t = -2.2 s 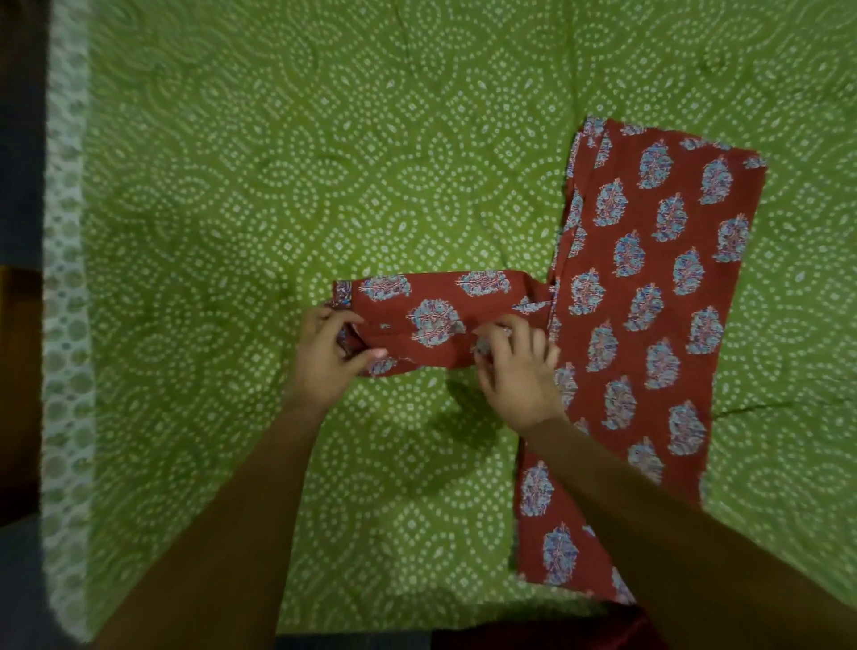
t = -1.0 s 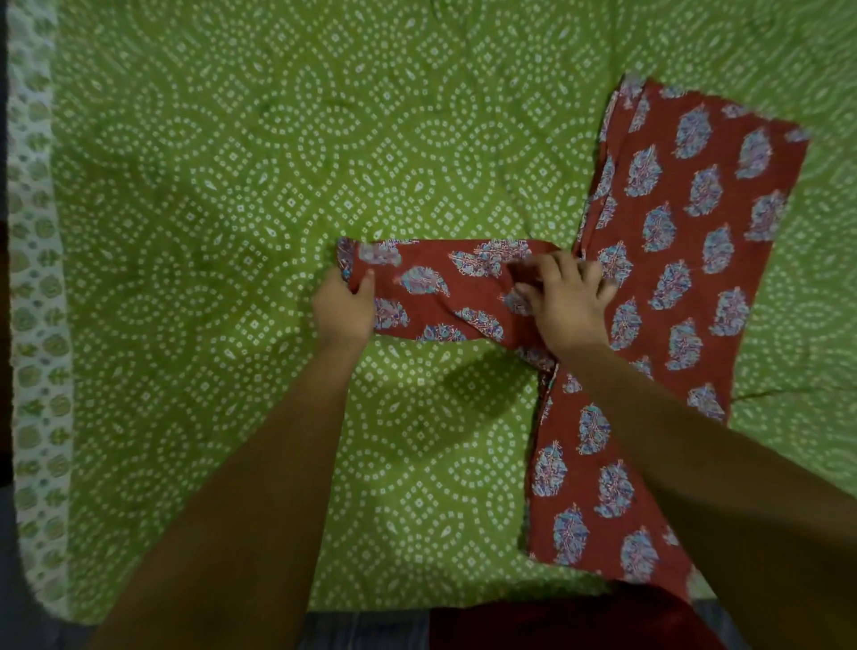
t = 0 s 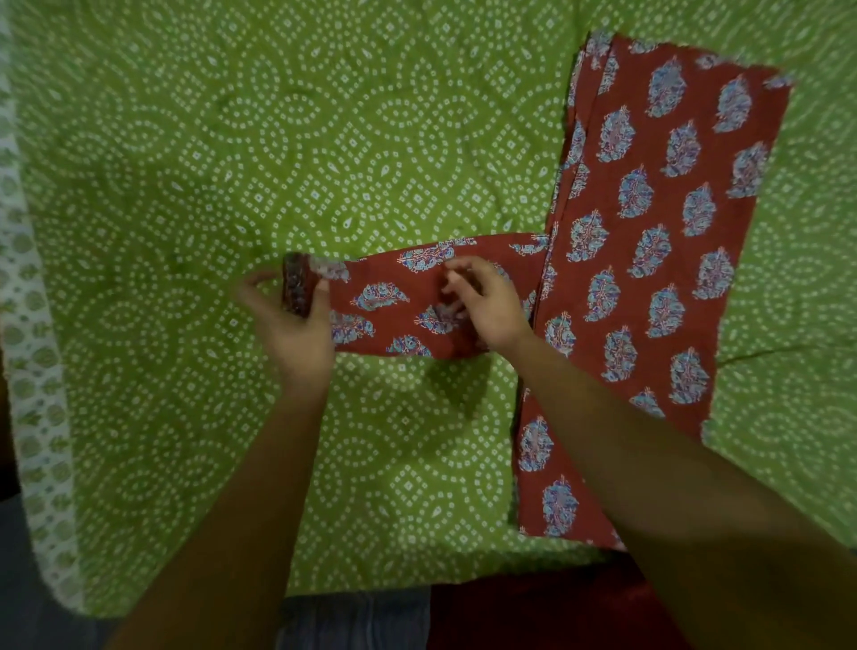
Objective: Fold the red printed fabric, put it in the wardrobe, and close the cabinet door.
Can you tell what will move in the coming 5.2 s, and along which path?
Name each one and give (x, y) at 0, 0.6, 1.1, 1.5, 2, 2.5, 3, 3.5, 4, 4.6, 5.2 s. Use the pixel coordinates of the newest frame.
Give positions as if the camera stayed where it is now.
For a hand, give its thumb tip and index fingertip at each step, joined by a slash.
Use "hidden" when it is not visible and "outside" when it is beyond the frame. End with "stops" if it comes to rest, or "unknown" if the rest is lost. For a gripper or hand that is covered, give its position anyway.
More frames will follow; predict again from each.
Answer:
red printed fabric: (623, 288) (637, 304) (644, 293) (621, 291) (659, 217) (656, 240) (630, 310) (652, 279) (656, 210) (645, 273) (653, 273)
left hand: (321, 285)/(279, 273) (631, 351)/(596, 301) (594, 340)/(584, 291) (515, 404)/(575, 385) (590, 228)/(557, 258) (563, 339)/(560, 360) (513, 335)/(595, 326) unknown
right hand: (452, 276)/(445, 273) (732, 376)/(712, 363) (755, 345)/(745, 342) (698, 440)/(648, 410) (706, 283)/(701, 315) (696, 380)/(678, 394) (709, 424)/(670, 374) (723, 317)/(701, 320) (734, 228)/(683, 252) (727, 317)/(724, 324) (749, 240)/(767, 242)

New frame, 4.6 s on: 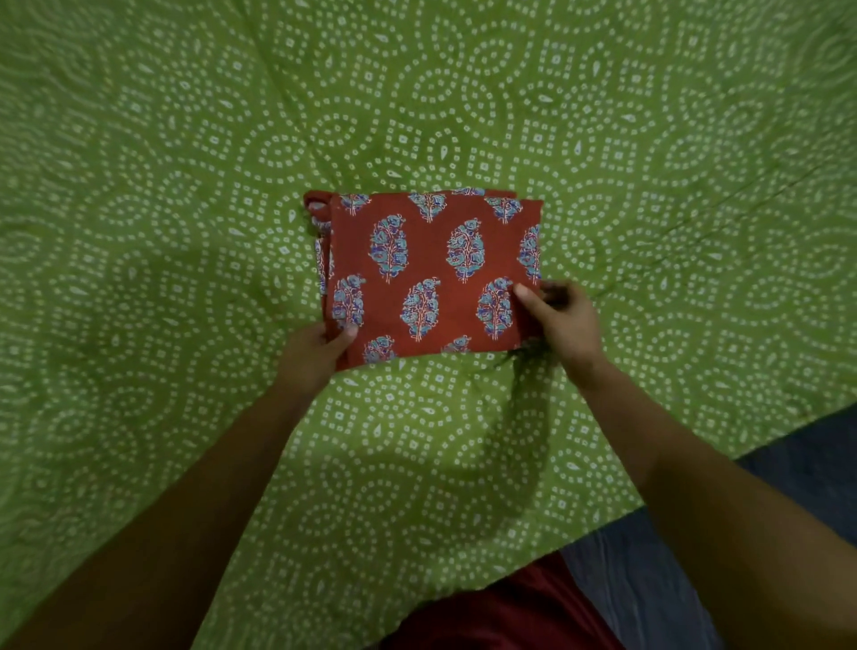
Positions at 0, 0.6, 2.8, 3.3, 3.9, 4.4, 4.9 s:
left hand: (355, 329)/(357, 328) (368, 233)/(351, 245) unknown
right hand: (514, 291)/(527, 292) (511, 205)/(524, 203) unknown

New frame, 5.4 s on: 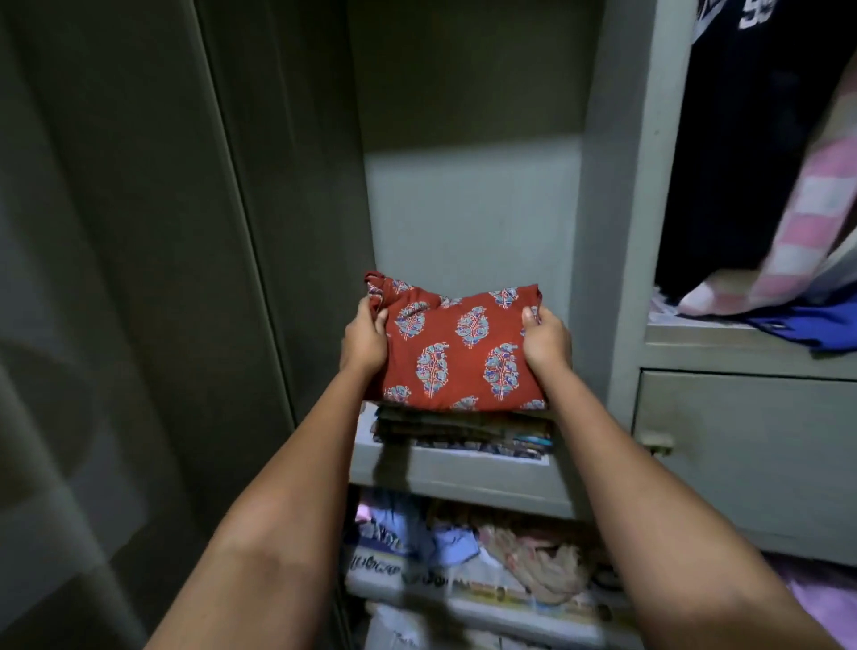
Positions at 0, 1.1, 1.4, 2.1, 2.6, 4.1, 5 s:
red printed fabric: (458, 351) (457, 364) (461, 365) (459, 438) stops
left hand: (382, 308)/(380, 299) (468, 354)/(423, 330) (467, 355)/(417, 333) (441, 375)/(423, 368) (680, 537)/(615, 482) unknown
right hand: (529, 307)/(519, 315) (474, 352)/(514, 344) (485, 357)/(536, 351) (526, 412)/(522, 421) outside unknown

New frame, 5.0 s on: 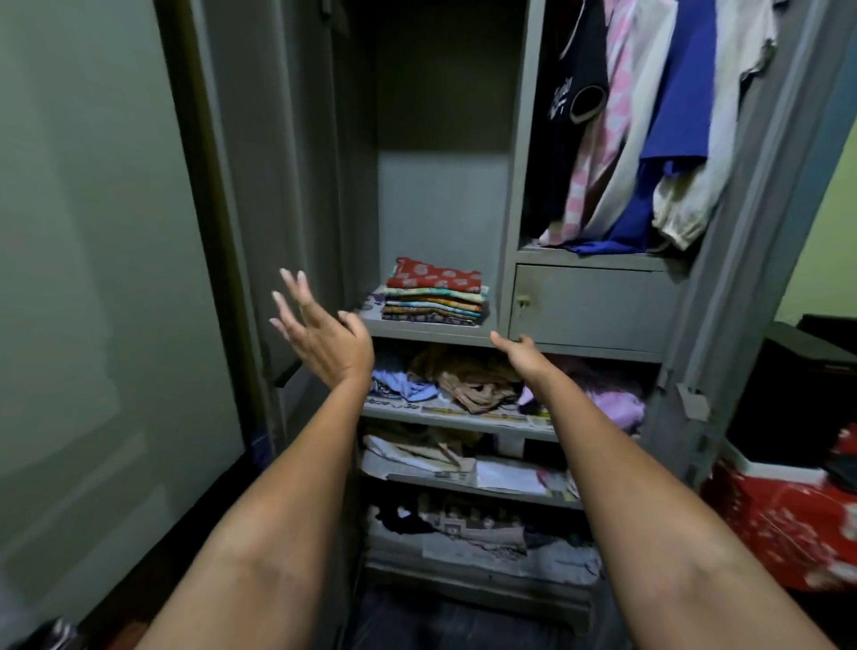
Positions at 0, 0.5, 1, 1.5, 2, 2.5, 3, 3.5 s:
blue wardrobe door with mirror: (274, 268) (283, 270) (355, 260) (386, 264) (403, 266) (406, 268) (415, 261) (425, 258)
plain blue wardrobe door: (737, 302) (737, 302) (745, 294) (687, 281) (621, 267) (604, 277) (603, 277) (603, 295)
left hand: (340, 316)/(293, 277) (329, 308)/(267, 317) (419, 347)/(400, 289) (493, 324)/(482, 272) (516, 299)/(503, 268) (521, 291)/(514, 257) (511, 308)/(508, 253) (506, 300)/(508, 251)
right hand: (490, 328)/(520, 336) (590, 349)/(599, 329) (721, 318)/(815, 308) (622, 310)/(670, 277) (529, 288)/(560, 261) (540, 339)/(558, 333) (526, 346)/(543, 339) (522, 359)/(534, 349)

